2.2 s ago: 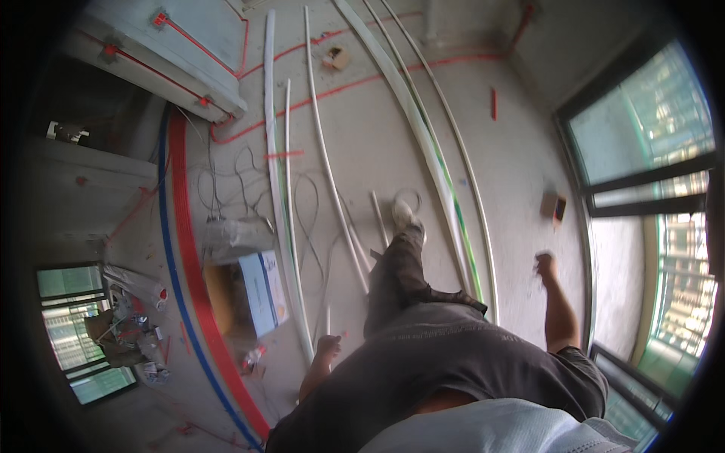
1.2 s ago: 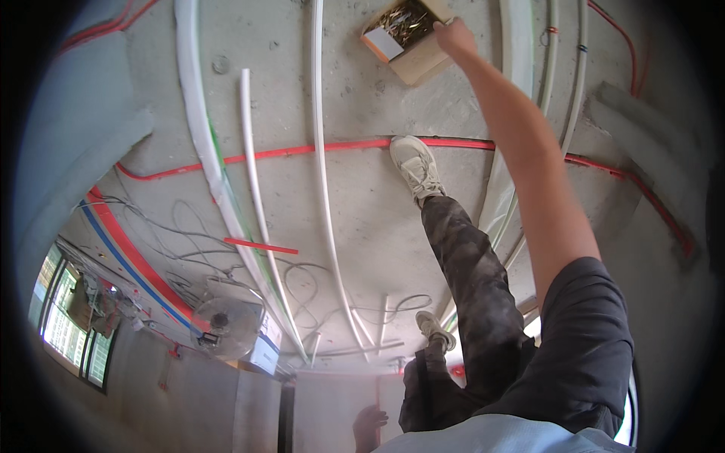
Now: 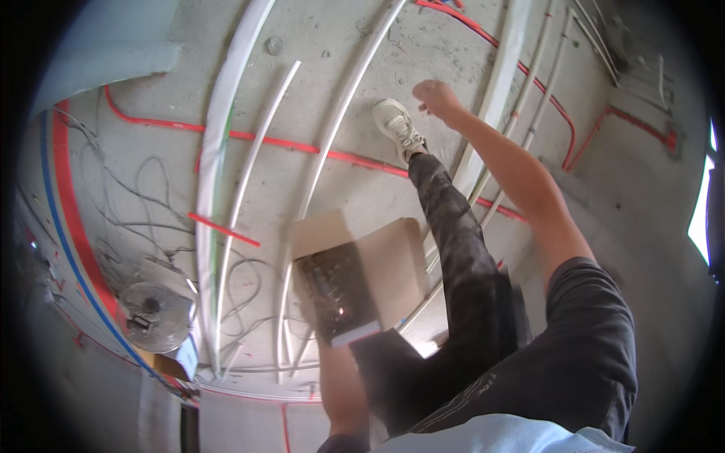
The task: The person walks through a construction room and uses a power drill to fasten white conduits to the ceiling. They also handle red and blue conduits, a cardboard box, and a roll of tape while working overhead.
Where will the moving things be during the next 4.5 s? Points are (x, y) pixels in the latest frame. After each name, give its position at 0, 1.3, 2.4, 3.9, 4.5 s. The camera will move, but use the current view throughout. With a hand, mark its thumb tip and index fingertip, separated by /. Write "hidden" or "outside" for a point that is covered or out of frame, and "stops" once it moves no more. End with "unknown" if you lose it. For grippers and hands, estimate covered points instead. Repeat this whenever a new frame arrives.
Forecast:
small cardboard box of nails: (353, 281) outside outside (156, 428) (114, 411)
left hand: (298, 276)/(307, 255) (322, 450)/(319, 445) outside (164, 433)/(157, 429) (121, 417)/(116, 413)
right hand: (414, 93)/(412, 92) outside outside (149, 392)/(150, 392) (92, 367)/(92, 364)

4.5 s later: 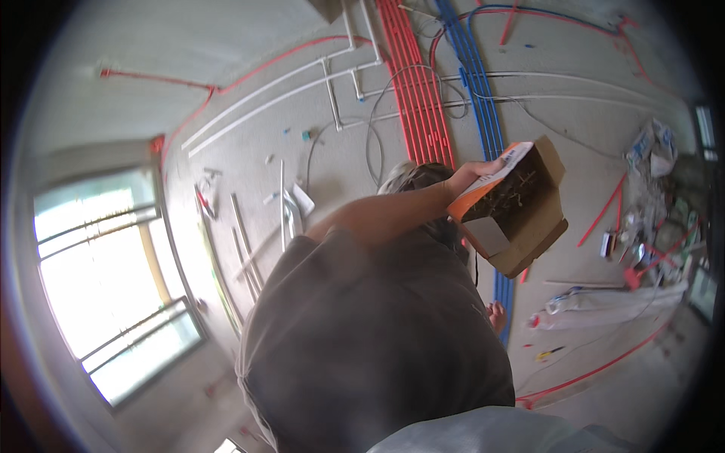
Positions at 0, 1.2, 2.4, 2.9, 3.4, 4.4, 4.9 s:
small cardboard box of nails: (512, 207) (588, 234) (504, 55) (480, 2) outside (576, 125) (543, 211)
left hand: (498, 156)/(521, 179) (593, 199)/(598, 193) (471, 55)/(478, 47) (451, 15)/(459, 13) outside (607, 130)/(587, 139) (576, 223)/(545, 223)
right hand: (500, 303)/(499, 300) (555, 314)/(555, 316) (601, 169)/(602, 171) (567, 8)/(566, 10) outside (433, 44)/(431, 45) (396, 147)/(398, 146)

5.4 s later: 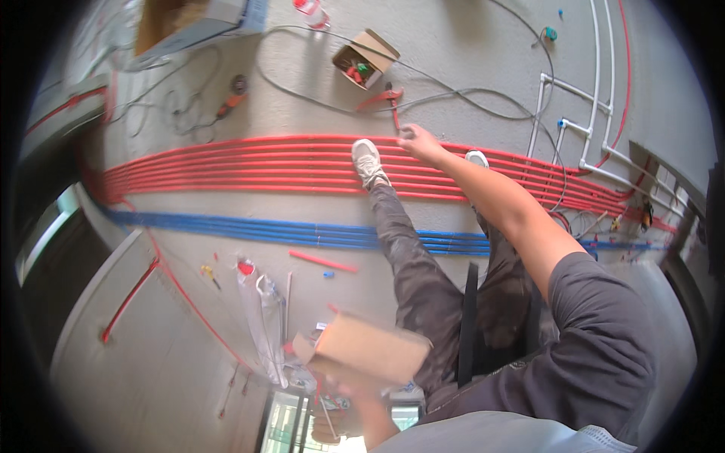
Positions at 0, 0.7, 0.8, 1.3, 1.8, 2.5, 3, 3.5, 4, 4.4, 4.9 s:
small cardboard box of nails: (365, 353) (282, 319) (287, 312) (589, 291) (679, 262) (685, 279) (688, 276) (695, 267) (683, 285) (667, 295) (664, 298)
red pipe cutter: (386, 103) (408, 104) (421, 104) (600, 268) (564, 342) (629, 328) (659, 311) (657, 301) (678, 268) (686, 251) (684, 232)
left hand: (328, 373)/(334, 352) (236, 305)/(248, 293) (241, 285)/(254, 273) (586, 204)/(578, 206) (686, 234)/(677, 234) (694, 268)/(688, 263) (691, 266)/(687, 262) (694, 262)/(691, 255) (677, 295)/(675, 287) (662, 306)/(659, 301) (658, 309)/(656, 305)
right hand: (399, 143)/(403, 130) (403, 116)/(408, 115) (418, 124)/(424, 121) (598, 284)/(588, 276) (563, 354)/(553, 354) (632, 328)/(629, 326) (660, 309)/(656, 310) (656, 303)/(653, 306) (676, 271)/(674, 273) (684, 257)/(685, 257) (685, 240)/(686, 235)

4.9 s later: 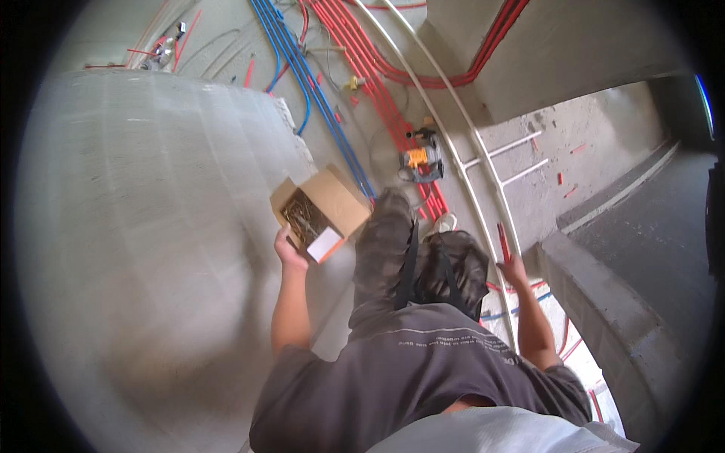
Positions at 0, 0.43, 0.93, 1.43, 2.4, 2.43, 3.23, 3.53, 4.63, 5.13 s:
small cardboard box of nails: (319, 214) (338, 143) (365, 120) stops
red pipe cutter: (503, 243) (450, 157) (389, 105) (415, 117) (488, 158) (492, 164) (473, 192) (474, 160) (466, 143) (478, 133)
wooden-handled hammer: (324, 50) (324, 50) (318, 53) (312, 55) (403, 110) stops
short red conduit offcut: (355, 102) (355, 102) (355, 102) (355, 102) (355, 102) (355, 102) (409, 91) (481, 144) (466, 132) (476, 117)
left hand: (288, 224)/(296, 214) (318, 141)/(326, 130) (358, 113)/(362, 107) (340, 49)/(335, 52) (371, 124)/(374, 114) (367, 117)/(369, 107) (402, 92)/(400, 88) (474, 140)/(475, 138) (460, 132)/(460, 130) (475, 113)/(474, 111)
right hand: (497, 264)/(507, 261) (447, 175)/(459, 169) (396, 119)/(402, 108) (420, 130)/(427, 116) (485, 171)/(493, 157) (486, 177)/(495, 165) (459, 200)/(469, 197) (458, 168)/(467, 159) (456, 152)/(460, 149) (468, 128)/(470, 138)

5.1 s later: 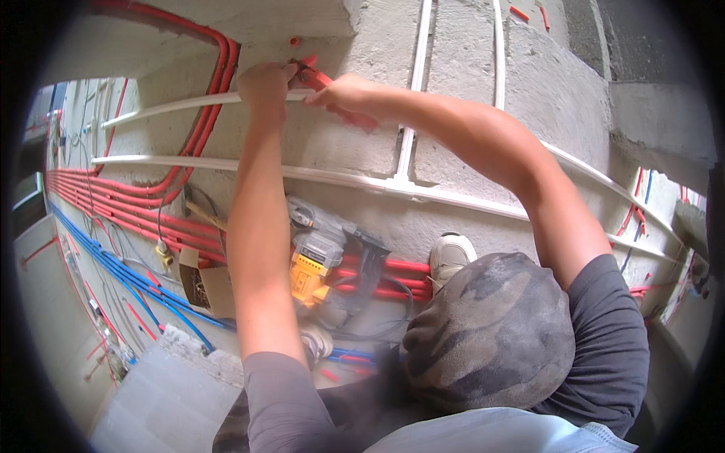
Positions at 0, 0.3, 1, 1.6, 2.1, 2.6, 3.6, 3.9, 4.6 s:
red pipe cutter: (325, 86) (373, 135) (442, 172) (441, 187) (437, 199) (518, 104) (546, 96) stops
short red conduit offcut: (301, 66) (289, 45) (322, 43) stops
small red conduit ring: hidden (339, 84) (386, 116) (403, 157) (403, 167) (347, 111) (457, 201) (449, 200) (409, 133)
left hand: (291, 64)/(289, 64) (294, 48)/(289, 51) (386, 121)/(389, 106) (394, 161)/(411, 143) (399, 169)/(415, 151) (338, 105)/(341, 98) (456, 211)/(443, 212) (448, 210)/(427, 188) (405, 144)/(406, 136)
right hand: (309, 103)/(336, 112) (371, 164)/(389, 170) (447, 211)/(435, 192) (456, 220)/(438, 194) (438, 233)/(443, 227) (509, 131)/(526, 127) (469, 202)/(463, 197) (452, 188)/(445, 187) (418, 141)/(410, 126)

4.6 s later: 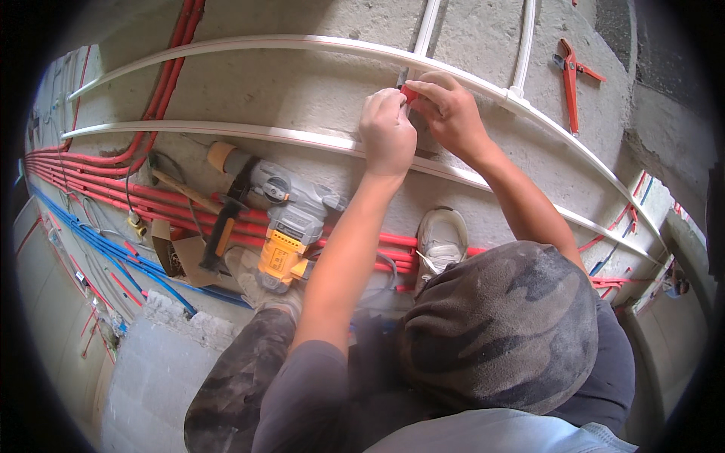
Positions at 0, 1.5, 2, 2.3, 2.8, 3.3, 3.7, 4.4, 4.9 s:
yellow and gray power drill: (289, 223) (289, 223) (289, 223) (289, 223) (299, 237) (239, 407) (283, 408) outside (393, 431)
left hand: (402, 104)/(405, 96) (136, 228)/(137, 230) (201, 176)/(178, 176) (212, 170)/(199, 181) (233, 204)/(239, 221) (176, 324)/(200, 315) (212, 342)/(244, 349) (209, 351)/(254, 345) (289, 320)/(295, 324)
right hand: (419, 102)/(411, 84) (449, 139)/(437, 118) (427, 168)/(416, 151) (401, 225)/(401, 215) (360, 231)/(353, 234) outside outside unknown

